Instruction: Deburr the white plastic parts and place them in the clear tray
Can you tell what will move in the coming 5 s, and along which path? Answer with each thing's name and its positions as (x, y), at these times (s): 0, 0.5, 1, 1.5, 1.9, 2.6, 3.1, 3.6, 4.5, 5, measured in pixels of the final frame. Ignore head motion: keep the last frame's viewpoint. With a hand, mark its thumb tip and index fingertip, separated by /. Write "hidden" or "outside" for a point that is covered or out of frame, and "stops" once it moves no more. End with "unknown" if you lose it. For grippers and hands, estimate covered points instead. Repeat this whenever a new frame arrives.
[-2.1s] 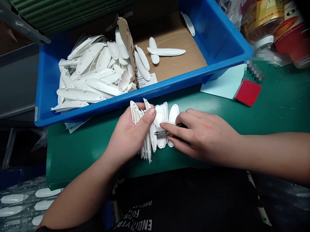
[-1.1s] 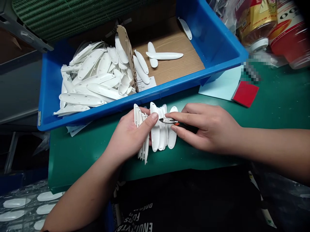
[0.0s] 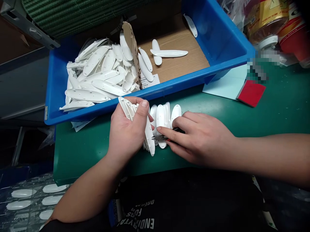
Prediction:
small cutting pliers: (166, 139) (166, 136) (166, 137) (164, 137) (164, 137) (168, 131) (168, 128) (178, 113) (184, 111) (183, 113)
handful of white plastic parts: (140, 124) (140, 122) (141, 123) (139, 123) (140, 124) (144, 123) (144, 125) (147, 126) (96, 127) (122, 128)
left hand: (151, 99)/(146, 106) (151, 97)/(146, 103) (152, 98)/(147, 107) (149, 98)/(144, 106) (148, 99)/(144, 106) (155, 102)/(150, 104) (158, 103)/(150, 106) (159, 106)/(156, 110) (123, 109)/(112, 102) (135, 122)/(125, 117)
right hand: (169, 141)/(161, 130) (170, 139)/(162, 129) (170, 139)/(162, 129) (169, 139)/(161, 129) (168, 139)/(161, 130) (171, 135)/(163, 123) (171, 134)/(163, 122) (180, 120)/(169, 109) (182, 117)/(171, 106) (182, 119)/(170, 108)

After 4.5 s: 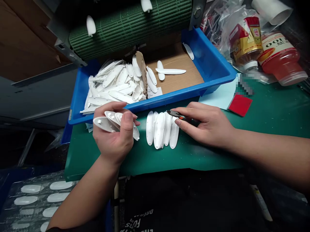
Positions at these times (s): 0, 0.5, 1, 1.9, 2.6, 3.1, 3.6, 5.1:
small cutting pliers: (180, 117) (179, 118) (177, 123) (171, 129) (171, 130) (177, 123) (177, 124) (171, 131)
handful of white plastic parts: (115, 124) (130, 128) (153, 113) (154, 127) (155, 123) (155, 124) (151, 123) (153, 120)
left hand: (134, 112)/(127, 107) (141, 124)/(133, 120) (166, 102)/(159, 95) (161, 105)/(165, 114) (162, 104)/(162, 111) (166, 104)/(164, 111) (165, 108)/(160, 117) (158, 100)/(158, 111)
right hand: (178, 121)/(170, 112) (179, 123)/(170, 114) (177, 128)/(168, 116) (174, 134)/(165, 124) (174, 133)/(168, 125) (178, 128)/(171, 118) (178, 128)/(171, 119) (174, 134)/(167, 126)

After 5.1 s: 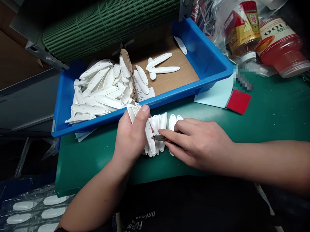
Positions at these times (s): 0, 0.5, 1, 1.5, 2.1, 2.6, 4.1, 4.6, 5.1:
small cutting pliers: (165, 139) (167, 135) (170, 132) (172, 128) (164, 139) (165, 139) (176, 123) (165, 140) (165, 140)
left hand: (147, 105)/(149, 117) (147, 105)/(150, 118) (158, 113)/(150, 120) (149, 113)/(150, 120) (149, 114)/(150, 118) (152, 114)/(153, 118) (153, 113)/(151, 115) (153, 120)/(152, 114) (150, 119)/(152, 113)
right hand: (168, 142)/(160, 132) (169, 140)/(160, 129) (173, 135)/(164, 125) (173, 134)/(164, 122) (167, 142)/(161, 132) (170, 142)/(163, 132) (176, 129)/(167, 119) (168, 144)/(161, 133) (168, 143)/(163, 132)

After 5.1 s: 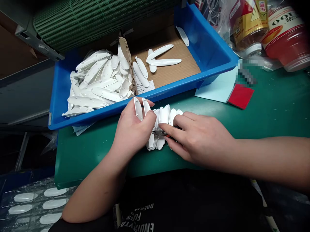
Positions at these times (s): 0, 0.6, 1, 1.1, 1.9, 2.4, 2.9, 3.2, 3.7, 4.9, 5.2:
small cutting pliers: (165, 133) (171, 125) (174, 116) (174, 116) (164, 132) (164, 133) (165, 132) (172, 122) (163, 135) (186, 102) (211, 105)
handful of white plastic parts: (144, 118) (145, 120) (140, 115) (136, 114) (144, 124) (148, 121) (150, 122) (149, 123) (147, 125) (146, 128) hidden
left hand: (150, 113)/(152, 106) (152, 109)/(148, 114) (152, 109)/(152, 115) (145, 113)/(148, 114) (151, 114)/(150, 108) (157, 104)/(154, 109) (152, 99)/(156, 108) (152, 104)/(151, 114) (149, 109)/(144, 113) (153, 112)/(141, 123) (154, 110)/(143, 122)
right hand: (168, 136)/(163, 126) (173, 129)/(164, 119) (175, 122)/(166, 115) (174, 122)/(166, 114) (168, 136)/(161, 126) (166, 136)/(161, 126) (168, 138)/(161, 128) (172, 129)/(164, 117) (167, 138)/(159, 127) (184, 107)/(179, 100) (204, 111)/(208, 101)

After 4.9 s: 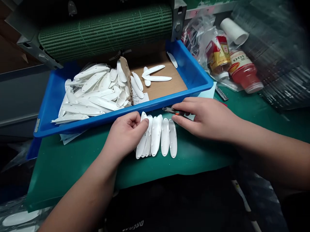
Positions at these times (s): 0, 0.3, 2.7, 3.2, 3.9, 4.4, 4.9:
small cutting pliers: (176, 113) (197, 116) (214, 121) (214, 121) (214, 121) hidden hidden
stack of white plastic parts: (157, 136) (157, 136) hidden outside (162, 214) outside outside
right hand: (175, 117)/(171, 111) (192, 121)/(194, 113) unknown

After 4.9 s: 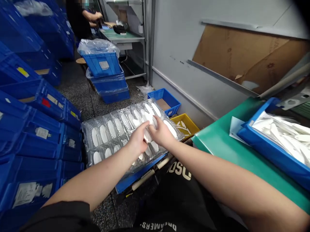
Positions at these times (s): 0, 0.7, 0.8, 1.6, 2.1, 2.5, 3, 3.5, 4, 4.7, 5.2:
stack of white plastic parts: (150, 126) (128, 115) (126, 115) (120, 115) (115, 116) (112, 114) (121, 112) (123, 110) (92, 105) (93, 110) (100, 114)
white oval plastic part: hidden (147, 108) (145, 110) (155, 110) stops
white oval plastic part: hidden hidden hidden hidden hidden hidden hidden hidden (108, 121) (105, 121) (110, 128)
left hand: (151, 121)/(152, 121) (134, 111)/(134, 113) (132, 111)/(132, 113) (125, 110)/(125, 112) (120, 111)/(120, 112) (119, 115)/(117, 116) (125, 118)/(121, 115) (125, 114)/(123, 112) (106, 114)/(102, 108) (103, 111)/(101, 107) (108, 117)/(107, 115)
right hand: (151, 125)/(154, 115) (146, 109)/(149, 110) (146, 107)/(148, 109) (136, 112)/(140, 113) (130, 117)/(132, 112) (130, 120)/(132, 115) (128, 120)/(133, 112) (128, 113)/(132, 115) (120, 115)/(124, 117) (116, 126)/(119, 128) (124, 130)/(126, 133)

